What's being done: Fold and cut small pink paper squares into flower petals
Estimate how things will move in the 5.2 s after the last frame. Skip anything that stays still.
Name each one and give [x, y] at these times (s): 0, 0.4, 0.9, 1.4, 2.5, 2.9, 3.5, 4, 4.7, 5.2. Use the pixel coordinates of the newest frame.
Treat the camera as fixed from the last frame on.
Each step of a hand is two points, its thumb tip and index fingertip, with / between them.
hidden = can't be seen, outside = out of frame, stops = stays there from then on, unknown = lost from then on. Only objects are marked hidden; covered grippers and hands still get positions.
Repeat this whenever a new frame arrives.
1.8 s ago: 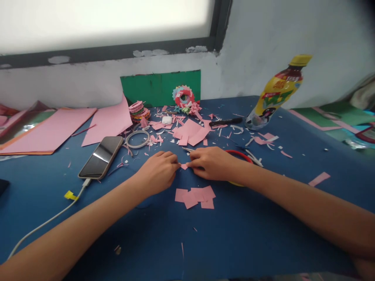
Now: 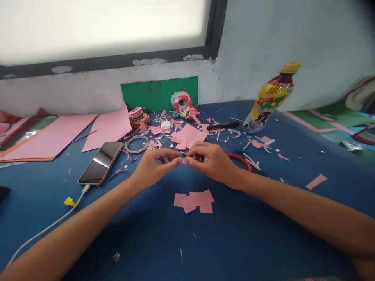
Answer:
small folded pink paper square: [185, 161] [184, 163] [184, 154] [185, 167] [187, 175] [187, 176] [187, 176] [188, 176] [187, 174] [187, 172]
left hand: [180, 158]/[181, 158] [182, 165]/[184, 168] [180, 155]/[180, 157] [186, 170]/[188, 166] [181, 175]/[184, 176] [180, 175]/[185, 177] [179, 181]/[185, 178] [180, 180]/[185, 180] [186, 178]/[183, 178] [181, 182]/[187, 181]
right hand: [187, 159]/[189, 163] [187, 162]/[186, 164] [189, 152]/[188, 155] [185, 169]/[188, 173] [189, 174]/[188, 175] [193, 176]/[190, 177] [192, 177]/[191, 177] [197, 174]/[192, 177] [192, 177]/[190, 178] [189, 172]/[190, 173]

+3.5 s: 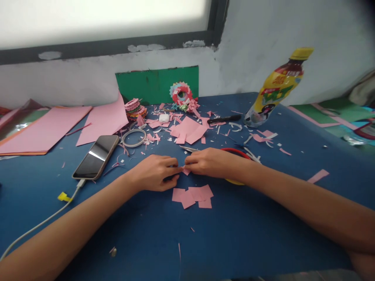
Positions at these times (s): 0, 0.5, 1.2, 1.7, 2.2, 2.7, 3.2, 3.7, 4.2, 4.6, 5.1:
left hand: [177, 175]/[183, 173] [178, 175]/[183, 174] [184, 172]/[182, 173] [179, 177]/[186, 176] [179, 177]/[186, 175] [178, 176]/[186, 174] [179, 178]/[186, 175] [175, 177]/[185, 178] [179, 170]/[186, 172] [183, 171]/[187, 168] [188, 173]/[186, 169]

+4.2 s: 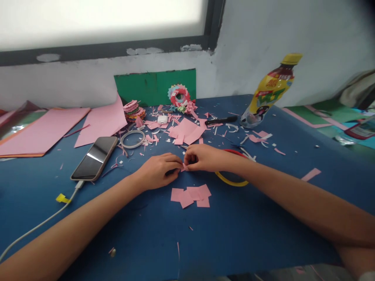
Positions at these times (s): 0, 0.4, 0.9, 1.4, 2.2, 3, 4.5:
left hand: [178, 170]/[184, 172] [181, 171]/[185, 168] [186, 174]/[184, 169] [185, 172]/[184, 172] [179, 168]/[182, 169] [176, 173]/[179, 171] [172, 171]/[178, 174]
right hand: [187, 168]/[186, 168] [190, 168]/[188, 170] [191, 171]/[189, 172] [190, 173]/[191, 175] [187, 169]/[187, 171] [187, 169]/[186, 172] [189, 172]/[191, 172]

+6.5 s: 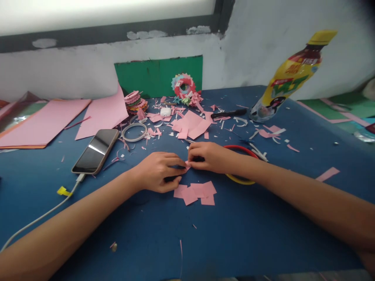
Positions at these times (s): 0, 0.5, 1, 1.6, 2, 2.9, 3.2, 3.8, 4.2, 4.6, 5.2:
left hand: [180, 177]/[188, 175] [182, 179]/[189, 175] [183, 178]/[187, 176] [182, 178]/[188, 177] [182, 177]/[188, 175] [185, 169]/[190, 166] [186, 172]/[188, 172] [181, 163]/[184, 166] [182, 162]/[185, 165] [181, 164]/[186, 166] [178, 164]/[182, 161]
right hand: [188, 164]/[190, 165] [187, 164]/[191, 164] [189, 167]/[190, 164] [193, 164]/[191, 164] [196, 162]/[191, 164] [197, 167]/[194, 169] [196, 166]/[193, 169] [194, 162]/[189, 164] [191, 164]/[187, 166] [192, 164]/[189, 167] [189, 163]/[186, 164]

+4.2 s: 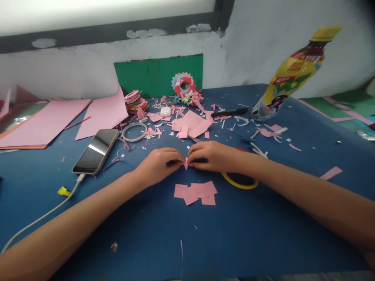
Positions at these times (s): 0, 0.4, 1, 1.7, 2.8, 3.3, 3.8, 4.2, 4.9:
small folded pink paper square: [186, 163] [187, 165] [186, 164] [184, 152] [185, 151] [184, 152] [187, 150] stops
left hand: [183, 162]/[186, 165] [181, 164]/[186, 165] [179, 164]/[183, 161] [183, 155]/[182, 152] [187, 154]/[183, 150] [187, 154]/[184, 148] [181, 154]/[186, 154] [179, 153]/[186, 151] [185, 152]/[185, 147]
right hand: [191, 164]/[187, 166] [193, 164]/[190, 167] [189, 163]/[186, 164] [188, 154]/[188, 148] [187, 152]/[190, 148] [185, 151]/[184, 151] [188, 150]/[188, 148] [189, 152]/[189, 145] [189, 151]/[191, 142]

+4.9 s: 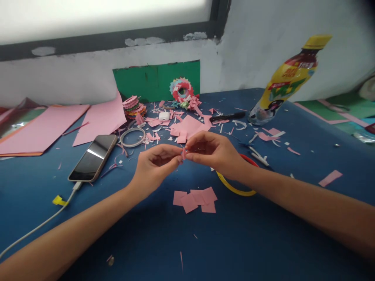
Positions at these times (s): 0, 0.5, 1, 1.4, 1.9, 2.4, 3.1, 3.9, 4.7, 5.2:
right hand: [187, 158]/[189, 149] [186, 157]/[188, 151] [185, 160]/[188, 151] [186, 161]/[191, 152] [186, 160]/[184, 155] [187, 155]/[192, 153] [188, 159]/[193, 157] [187, 160]/[194, 156] [189, 157]/[209, 157] [190, 157]/[212, 161]

